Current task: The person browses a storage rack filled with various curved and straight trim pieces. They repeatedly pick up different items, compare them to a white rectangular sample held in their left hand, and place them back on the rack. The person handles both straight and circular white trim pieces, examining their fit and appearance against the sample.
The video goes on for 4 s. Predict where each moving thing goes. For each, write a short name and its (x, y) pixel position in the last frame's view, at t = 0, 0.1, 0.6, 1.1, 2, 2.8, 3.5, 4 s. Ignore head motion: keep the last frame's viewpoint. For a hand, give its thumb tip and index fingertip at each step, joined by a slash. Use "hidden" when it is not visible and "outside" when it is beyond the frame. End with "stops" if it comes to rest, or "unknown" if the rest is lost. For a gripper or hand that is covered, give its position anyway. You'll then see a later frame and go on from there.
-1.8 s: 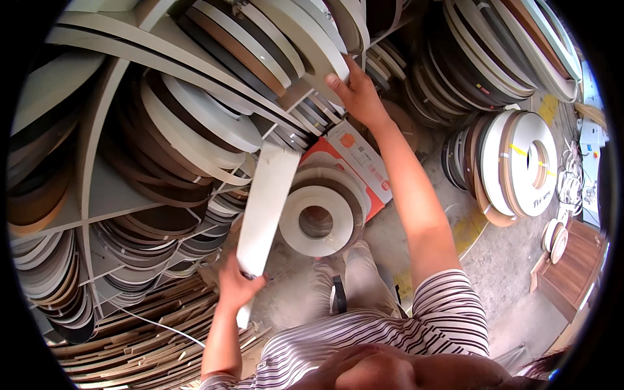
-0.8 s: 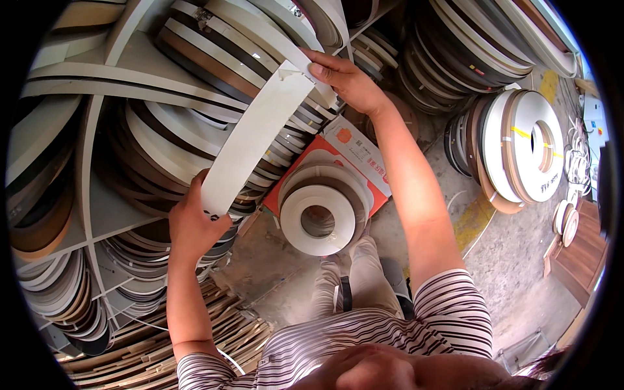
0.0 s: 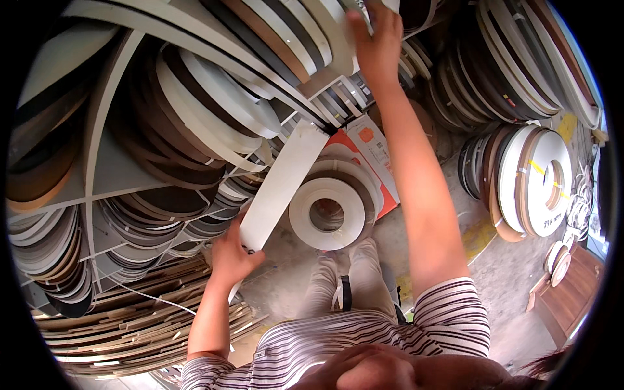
white rectangular sample board: (277, 193) (272, 205) (307, 263) (301, 280) (249, 315) (230, 327) (197, 328) (195, 327)
left hand: (259, 250)/(245, 213) (259, 259)/(243, 224) (290, 305)/(280, 278) (293, 317)/(281, 295) (258, 347)/(246, 333) (247, 350)/(238, 344) (213, 350)/(202, 341) (210, 350)/(199, 340)
right hand: (352, 14)/(367, 6) (361, 58)/(374, 50) (322, 241)/(317, 231) (340, 233)/(343, 232) (284, 285)/(285, 283) (258, 270)/(259, 263) (172, 288)/(162, 279) (142, 234)/(147, 230)

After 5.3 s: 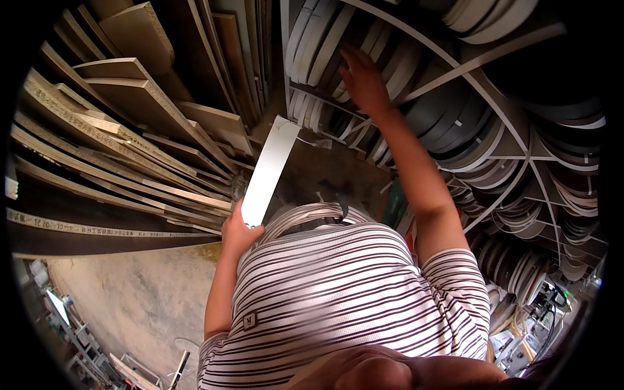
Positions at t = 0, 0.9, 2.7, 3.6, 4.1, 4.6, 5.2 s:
white rectangular sample board: (265, 177) (257, 165) (265, 167) (263, 165) (273, 174) (266, 173) (250, 166)
white edge banding roll: (312, 41) (312, 41) (312, 41) (316, 46) (316, 49) (296, 70) (288, 72)
left hand: (260, 227)/(243, 198) (258, 212)/(243, 190) (262, 212)/(247, 189) (265, 213)/(249, 191) (270, 220)/(254, 198) (271, 218)/(255, 200) (259, 213)/(246, 195)
right hand: (341, 71)/(341, 51) (313, 40)/(317, 27) (301, 99)/(304, 95) (326, 13)/outside (322, 8)/outside (301, 51)/(291, 51) (292, 70)/(282, 53)

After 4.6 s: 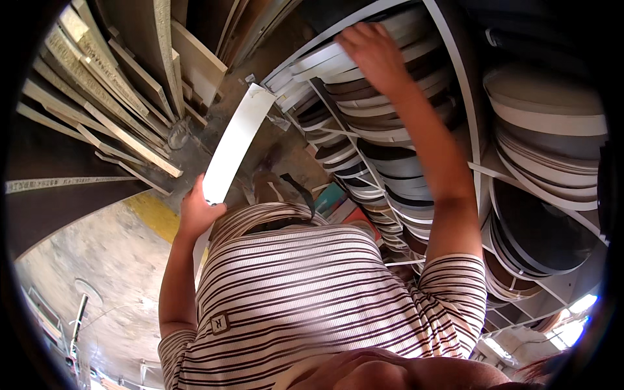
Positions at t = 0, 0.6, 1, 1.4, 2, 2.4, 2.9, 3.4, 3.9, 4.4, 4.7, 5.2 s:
white rectangular sample board: (232, 148) (219, 134) (232, 139) (236, 151) (218, 154) (221, 159) (213, 179) (229, 195) (258, 247) (280, 197) (311, 189) (300, 167)
white edge banding roll: (330, 58) (326, 59) (342, 50) (338, 41) (312, 59) (301, 63) (333, 57) (333, 57) hidden hidden hidden hidden
left hand: (220, 202)/(208, 173) (212, 195)/(202, 166) (223, 195)/(213, 167) (225, 205)/(215, 177) (214, 210)/(204, 186) (216, 211)/(203, 186) (210, 233)/(199, 208) (207, 225)/(210, 205) (248, 269)/(257, 252) (255, 222)/(256, 200) (284, 188)/(291, 175) (275, 172)/(281, 160)
right hand: (354, 48)/(343, 40) (332, 60)/(340, 39) (368, 49)/(375, 35) (359, 45)/(364, 44) (358, 49)/(359, 36) (348, 54)/(345, 41) (365, 80)/(369, 66) (300, 242)/(299, 239) (312, 284)/(312, 281) (332, 228)/(330, 228) (338, 175)/(344, 173) (335, 163)/(352, 162)

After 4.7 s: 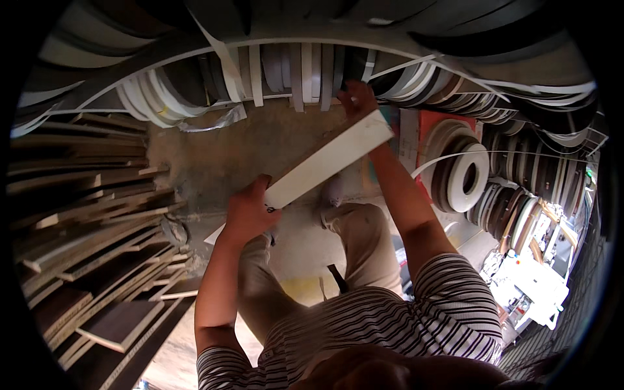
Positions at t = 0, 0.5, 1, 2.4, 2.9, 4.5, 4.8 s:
white rectangular sample board: (314, 168) (289, 143) (307, 122) (327, 107) (263, 136) (249, 143) (231, 149)
left hand: (274, 210)/(264, 184) (264, 185)/(255, 164) (284, 160)/(280, 138) (299, 141)/(296, 114) (238, 174)/(231, 151) (227, 184)/(220, 163) (217, 191)/(207, 171)
right hand: (338, 100)/(343, 89) (314, 91)/(329, 65) (376, 100)/(393, 91) (377, 102)/(384, 94) (337, 93)/(346, 92) (326, 61)/(323, 44) (259, 82)/(250, 76)

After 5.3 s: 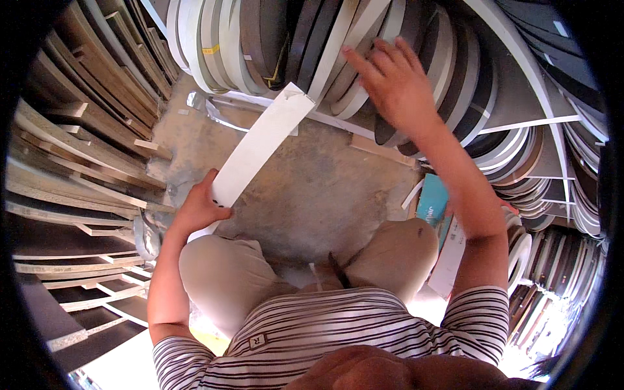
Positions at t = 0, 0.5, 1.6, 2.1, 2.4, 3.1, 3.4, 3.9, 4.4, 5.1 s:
white rectangular sample board: (255, 151) (256, 158) (237, 151) (230, 154) (229, 147) (226, 149) (219, 141) (210, 143) (223, 143) (226, 155)
cream edge banding roll with yellow tape: (232, 47) (232, 47) (232, 47) (232, 47) (232, 47) (232, 47) (236, 48) (232, 49) (240, 34) (233, 41)
left hand: (228, 210)/(222, 179) (224, 217)/(216, 186) (229, 214)/(216, 189) (226, 215)/(212, 190) (223, 212)/(209, 188) (223, 213)/(208, 190) (220, 202)/(204, 179) (211, 202)/(195, 178) (221, 207)/(204, 183) (228, 218)/(211, 194)
right hand: (366, 81)/(352, 54) (337, 115)/(319, 89) (283, 25)/(242, 14) (262, 52)/(248, 32) (280, 43)/(274, 34) (275, 32)/(247, 23) (265, 43)/(247, 40) (248, 21)/(234, 8) (276, 10)/(252, 6) (267, 1)/outside

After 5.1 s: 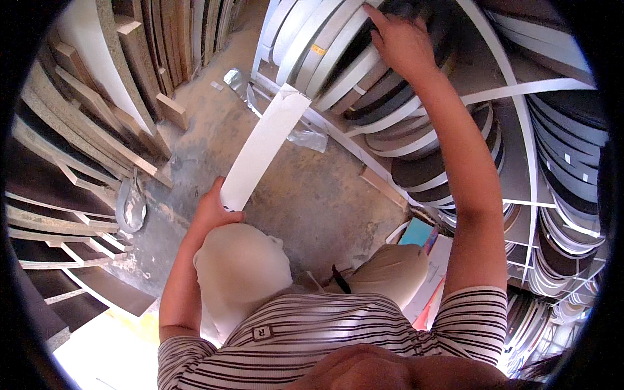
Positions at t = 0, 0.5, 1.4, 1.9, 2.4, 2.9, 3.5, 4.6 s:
white rectangular sample board: (258, 149) (261, 150) (226, 152) (238, 159) (232, 166) (232, 161) (228, 164) (222, 165)
cream edge banding roll with yellow tape: (335, 51) (337, 57) (329, 88) (330, 96) (340, 111) (350, 124) (353, 138) (355, 149)
left hand: (243, 213)/(228, 183) (243, 212)/(230, 183) (228, 213)/(209, 190) (233, 215)/(217, 192) (228, 214)/(213, 193) (228, 209)/(215, 189) (225, 208)/(213, 190) (222, 212)/(210, 192)
right hand: (376, 33)/(371, 15) (377, 32)/(369, 13) (356, 114)/(340, 100) (370, 145)/(354, 131) (354, 187)/(345, 186) (346, 201)/(340, 199) (335, 217)/(329, 210) (336, 222)/(329, 218)

